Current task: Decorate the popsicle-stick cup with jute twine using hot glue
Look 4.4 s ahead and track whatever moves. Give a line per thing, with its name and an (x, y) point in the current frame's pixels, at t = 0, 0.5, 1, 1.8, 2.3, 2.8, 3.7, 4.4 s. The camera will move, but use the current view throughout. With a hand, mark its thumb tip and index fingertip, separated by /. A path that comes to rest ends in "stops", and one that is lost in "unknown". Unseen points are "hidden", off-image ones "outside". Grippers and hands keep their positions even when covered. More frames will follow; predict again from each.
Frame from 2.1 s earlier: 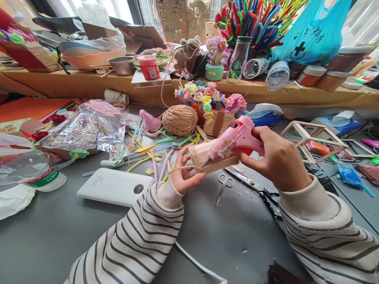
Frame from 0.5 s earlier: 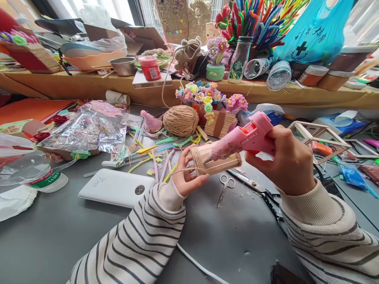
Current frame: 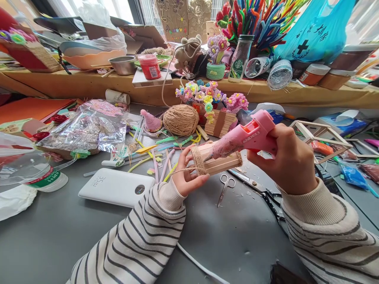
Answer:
popsicle-stick cup with jute twine: (217, 159) (218, 159) (219, 161) (221, 163) stops
pink hot glue gun: (249, 136) (250, 135) (252, 134) (254, 133) (254, 131) stops
left hand: (209, 175)/(194, 146) (209, 176)/(195, 146) (211, 178)/(196, 147) (212, 181)/(198, 148) (212, 182)/(200, 148) (212, 182)/(200, 148) (213, 186)/(201, 147) (213, 188)/(202, 147)
right hand: (249, 146)/(257, 134) (249, 146)/(258, 138) (254, 144)/(260, 137) (256, 143)/(262, 135) (256, 142)/(262, 135) (257, 141)/(263, 137) stops

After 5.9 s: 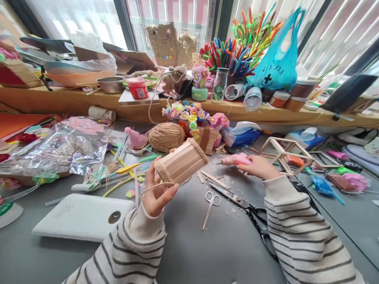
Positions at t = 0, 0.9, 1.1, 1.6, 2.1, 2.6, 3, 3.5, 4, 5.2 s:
popsicle-stick cup with jute twine: (181, 164) (192, 178) (194, 181) (204, 186) (211, 193) (217, 199) (218, 204) (216, 205) (215, 209) (215, 215)
pink hot glue gun: (238, 160) (244, 166) stops
right hand: (238, 164)/(244, 165) (180, 184)/(182, 185) (193, 171)/(195, 173) (195, 166)/(198, 169) (198, 163)/(201, 167) (201, 174)/(205, 175) (200, 174)/(205, 175) (198, 174)/(202, 176) (196, 176)/(199, 178) (194, 175)/(198, 177)

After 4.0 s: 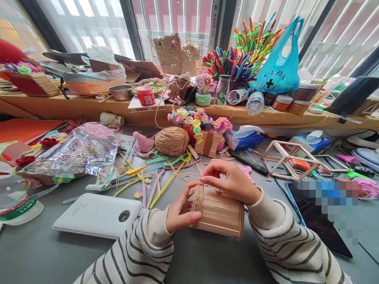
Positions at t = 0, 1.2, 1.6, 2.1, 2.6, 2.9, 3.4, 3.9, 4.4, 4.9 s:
popsicle-stick cup with jute twine: (218, 212) (218, 218) (218, 219) (218, 216) (217, 208) (216, 207) (215, 201) stops
left hand: (200, 214)/(202, 185) (202, 216)/(205, 190) (201, 214)/(204, 190) (200, 218)/(203, 187) (199, 223)/(198, 179) (199, 226)/(200, 180) (201, 218)/(201, 179) (201, 219)/(199, 181) (204, 208)/(198, 183) (202, 208)/(197, 183)

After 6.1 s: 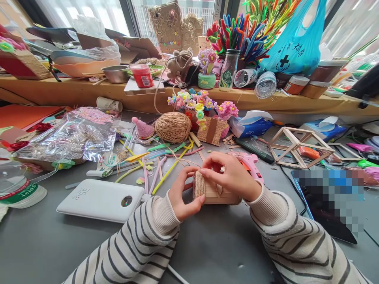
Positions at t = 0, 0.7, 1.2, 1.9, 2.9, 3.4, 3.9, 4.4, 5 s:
left hand: (203, 196)/(200, 172) (202, 193)/(198, 173) (205, 188)/(198, 174) (204, 188)/(197, 175) (204, 184)/(197, 176) (205, 182)/(197, 176) (209, 206)/(203, 166) (208, 205)/(202, 166) (208, 202)/(200, 165)
right hand: (200, 171)/(203, 173) (198, 173)/(202, 176) (199, 173)/(202, 175) (199, 173)/(202, 175) (199, 173)/(201, 175) (199, 172)/(201, 174) (205, 166)/(206, 168) (205, 165)/(208, 166) (208, 161)/(211, 163)

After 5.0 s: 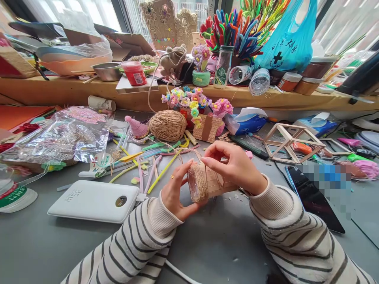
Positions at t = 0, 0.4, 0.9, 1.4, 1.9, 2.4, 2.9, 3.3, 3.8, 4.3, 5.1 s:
popsicle-stick cup with jute twine: (210, 181) (206, 179) (198, 164) (196, 166) (199, 170) stops
pink hot glue gun: (248, 155) (248, 155) (248, 155) (237, 156) (241, 140) (233, 134) (221, 140) (219, 141) stops
left hand: (203, 200)/(194, 163) (198, 195)/(194, 167) (195, 184)/(174, 161) (192, 182)/(172, 157) (197, 187)/(180, 162) (195, 185)/(191, 170) (194, 185)/(193, 177) stops
right hand: (202, 160)/(205, 162) (200, 168)/(203, 169) (241, 148)/(249, 155) (234, 160)/(244, 160) (240, 146)/(249, 148) (234, 144)/(243, 134) (229, 149)/(233, 142) (226, 151)/(231, 144) (226, 151)/(229, 143) (228, 151)/(228, 144) (229, 149)/(228, 142)

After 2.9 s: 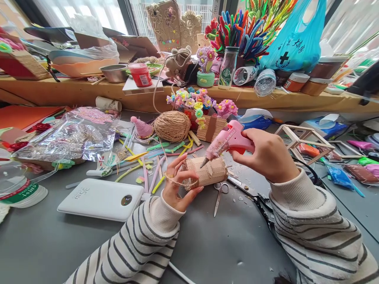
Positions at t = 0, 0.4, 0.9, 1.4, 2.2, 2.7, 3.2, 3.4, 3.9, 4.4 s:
right hand: (233, 150)/(238, 143) (231, 152)/(235, 145) (231, 152)/(233, 144) (233, 152)/(233, 145) (234, 150)/(233, 143) (233, 150)/(233, 142) (232, 147)/(234, 140) (232, 147)/(233, 140) stops

